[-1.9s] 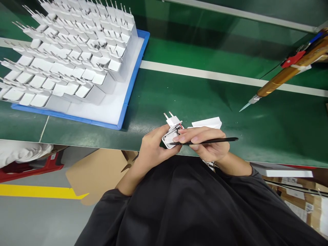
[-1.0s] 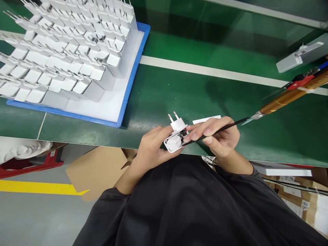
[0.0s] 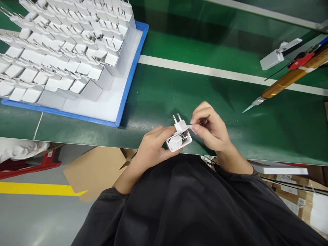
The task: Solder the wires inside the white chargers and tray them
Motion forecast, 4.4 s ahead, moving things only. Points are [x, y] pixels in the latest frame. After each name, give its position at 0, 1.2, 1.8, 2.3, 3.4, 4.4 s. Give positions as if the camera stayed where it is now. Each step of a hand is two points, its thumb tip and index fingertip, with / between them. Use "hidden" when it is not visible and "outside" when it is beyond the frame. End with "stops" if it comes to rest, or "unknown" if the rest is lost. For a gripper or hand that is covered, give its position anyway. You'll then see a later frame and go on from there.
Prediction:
white charger with plug: [179, 139] [180, 141] [173, 134] [154, 96] [147, 107] [144, 110]
white charger with plug: [272, 59] [272, 59] [272, 59] [272, 59] [210, 45] [182, 104]
black tweezers: [201, 123] [184, 128] [200, 116] [209, 96] [204, 100] [204, 100]
left hand: [182, 145]/[180, 132] [181, 148]/[181, 136] [179, 144]/[175, 131] [154, 105]/[156, 99] [151, 108]/[149, 97] [150, 110]/[146, 104]
right hand: [191, 132]/[190, 123] [174, 150]/[174, 133] [187, 124]/[182, 106] [208, 99]/[204, 91] [205, 48]/[208, 45] [216, 101]/[205, 109]

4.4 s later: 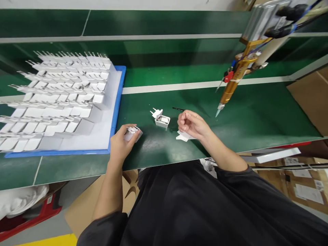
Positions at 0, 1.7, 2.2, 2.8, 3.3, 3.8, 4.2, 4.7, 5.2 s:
white charger with plug: [133, 133] [135, 133] [137, 133] [139, 132] [104, 114] hidden hidden hidden hidden
white charger with plug: [162, 121] [162, 121] [162, 121] [162, 121] [162, 121] [162, 121] [146, 120] [142, 121] [146, 123]
gold glue dispenser gun: [239, 73] [239, 73] [239, 73] [239, 73] [239, 73] [238, 73] [209, 67] [162, 45] [150, 56]
left hand: [139, 132]/[135, 127] [139, 133]/[134, 125] [141, 133]/[134, 127] [144, 135]/[134, 129] [113, 113]/[101, 110] [160, 124]/[142, 103] [154, 127]/[145, 99] [133, 120]/[134, 114] [149, 130]/[140, 116]
right hand: [186, 113]/[182, 120] [178, 120]/[179, 130] [239, 107]/[237, 100] [259, 103]/[266, 98] [250, 106]/[255, 100] [223, 97]/[222, 84] [193, 86]/[195, 81] [148, 67]/[152, 66] [130, 83]/[139, 75]

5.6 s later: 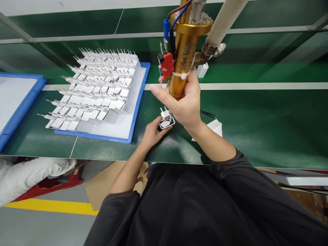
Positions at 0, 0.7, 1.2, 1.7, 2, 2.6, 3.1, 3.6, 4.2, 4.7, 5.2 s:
white charger with plug: [167, 122] [161, 129] [161, 129] [162, 129] [164, 129] [169, 132] [169, 130] [166, 128] [166, 127] stops
gold glue dispenser gun: [184, 58] [180, 67] [180, 66] [180, 66] [178, 68] [169, 79] hidden [176, 73] [177, 64] [176, 64] [183, 57]
left hand: [171, 127]/[168, 118] [166, 132]/[162, 125] [166, 132]/[163, 125] [167, 132]/[163, 126] [171, 133]/[166, 130] [177, 133]/[171, 126] [174, 134]/[170, 126] [163, 136]/[162, 129] [162, 134]/[164, 127] [164, 134]/[165, 130] [170, 125]/[170, 117]
right hand: [153, 85]/[165, 74] [151, 101]/[163, 87] [155, 99]/[164, 88] [150, 101]/[160, 86] [146, 107]/[162, 88] [151, 108]/[163, 90] [153, 111]/[164, 88] [162, 92]/[169, 74] [162, 92]/[171, 78] [165, 88]/[173, 74] [170, 82]/[175, 72]

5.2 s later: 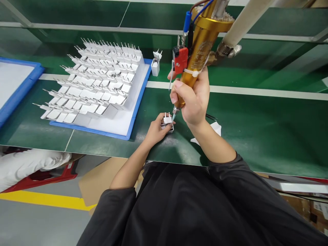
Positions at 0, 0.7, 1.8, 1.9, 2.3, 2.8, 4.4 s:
white charger with plug: [168, 124] [165, 127] [105, 112] [107, 109] hidden hidden hidden
white charger with plug: [156, 67] [156, 67] [156, 67] [156, 67] [155, 61] [159, 77] [163, 134]
gold glue dispenser gun: [199, 53] [203, 48] [206, 47] [206, 47] [206, 47] [205, 49] hidden
left hand: [170, 124]/[171, 116] [170, 130]/[167, 122] [117, 111]/[98, 96] [118, 112]/[99, 95] [161, 78]/[153, 57] [159, 84]/[152, 64] [173, 143]/[166, 133]
right hand: [177, 80]/[182, 71] [188, 73]/[184, 62] [183, 75]/[189, 66] [184, 74]/[190, 67] [186, 67]/[192, 65] [185, 69]/[192, 66] unknown

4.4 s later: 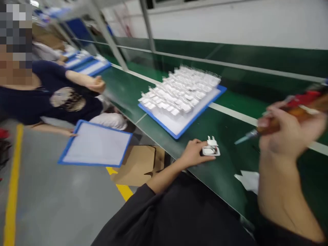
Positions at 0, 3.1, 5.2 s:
white charger with plug: [211, 149] [204, 149] [204, 149]
blue tray with white liner: [97, 144] [147, 122] [168, 95]
left hand: [216, 164]/[212, 151] [150, 138]/[151, 133] [209, 114]/[206, 106]

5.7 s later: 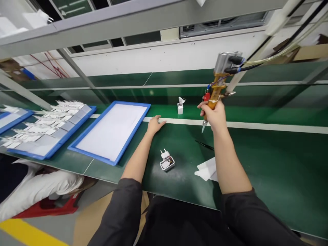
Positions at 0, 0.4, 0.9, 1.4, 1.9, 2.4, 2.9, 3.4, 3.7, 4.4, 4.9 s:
white charger with plug: [167, 163] [167, 163] [167, 163] [189, 158] [193, 161] [193, 161] [193, 161] [193, 161] [193, 161] [193, 161] hidden
white charger with plug: [180, 107] [179, 109] [156, 151] [178, 153] [180, 156] [174, 155] [171, 159] [170, 160] [170, 159] [170, 160] [173, 163]
gold glue dispenser gun: [215, 94] [211, 94] [212, 93] [216, 93] [211, 93] [196, 102] [189, 113] [189, 115] [189, 115] [188, 116] [183, 122]
left hand: [165, 122]/[161, 116] [178, 113]/[176, 104] [154, 158]/[150, 145] [188, 167]/[177, 146] [181, 164]/[180, 146] [177, 162]/[173, 153] [177, 163]/[173, 153] [177, 164]/[173, 154] [177, 164]/[173, 154] [177, 165]/[173, 155] [183, 167]/[177, 157]
right hand: [203, 107]/[206, 104] [199, 105]/[201, 104] [200, 106]/[204, 102] [200, 105]/[206, 102] [194, 106]/[201, 101] [182, 115]/[186, 111] [163, 133]/[179, 120] [167, 134]/[177, 122] [168, 133]/[176, 122] [163, 136]/[176, 120] [158, 143]/[169, 125]

